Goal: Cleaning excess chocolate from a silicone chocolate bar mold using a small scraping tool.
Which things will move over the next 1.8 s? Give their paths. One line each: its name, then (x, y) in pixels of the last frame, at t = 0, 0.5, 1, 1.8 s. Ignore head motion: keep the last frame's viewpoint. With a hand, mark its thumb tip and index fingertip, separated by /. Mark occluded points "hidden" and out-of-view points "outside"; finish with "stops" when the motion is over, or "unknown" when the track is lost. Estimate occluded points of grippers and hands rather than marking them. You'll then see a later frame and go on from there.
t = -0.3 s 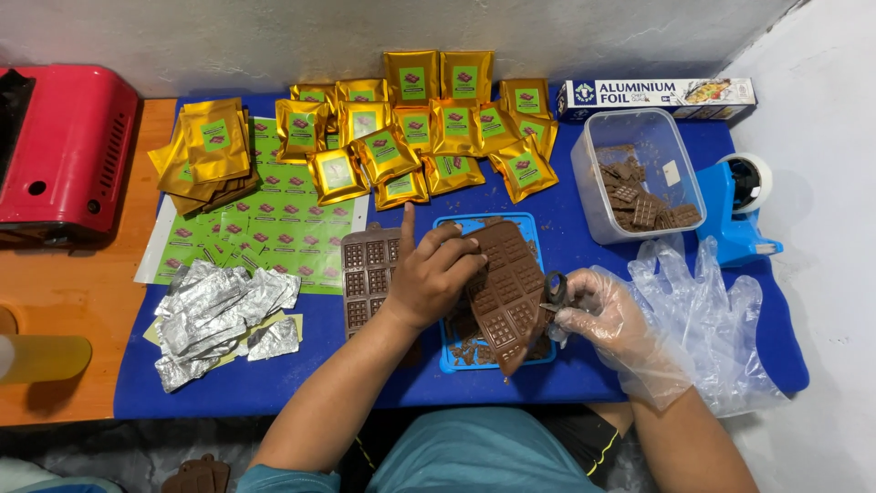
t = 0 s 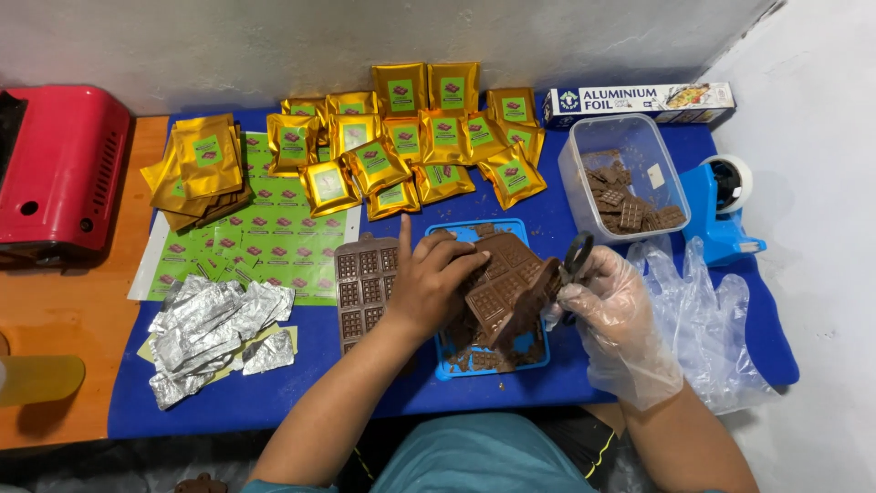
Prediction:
brown silicone chocolate mold: (509, 288) (484, 263) (500, 304) (495, 296)
small black-handled scraping tool: (576, 260) (537, 228) (521, 251) (504, 255)
left hand: (477, 265)/(483, 256) (459, 279)/(495, 264) (470, 276)/(502, 263) (462, 246)/(522, 257)
right hand: (556, 292)/(570, 280) (520, 263)/(547, 243) (532, 256)/(529, 251) (518, 252)/(515, 245)

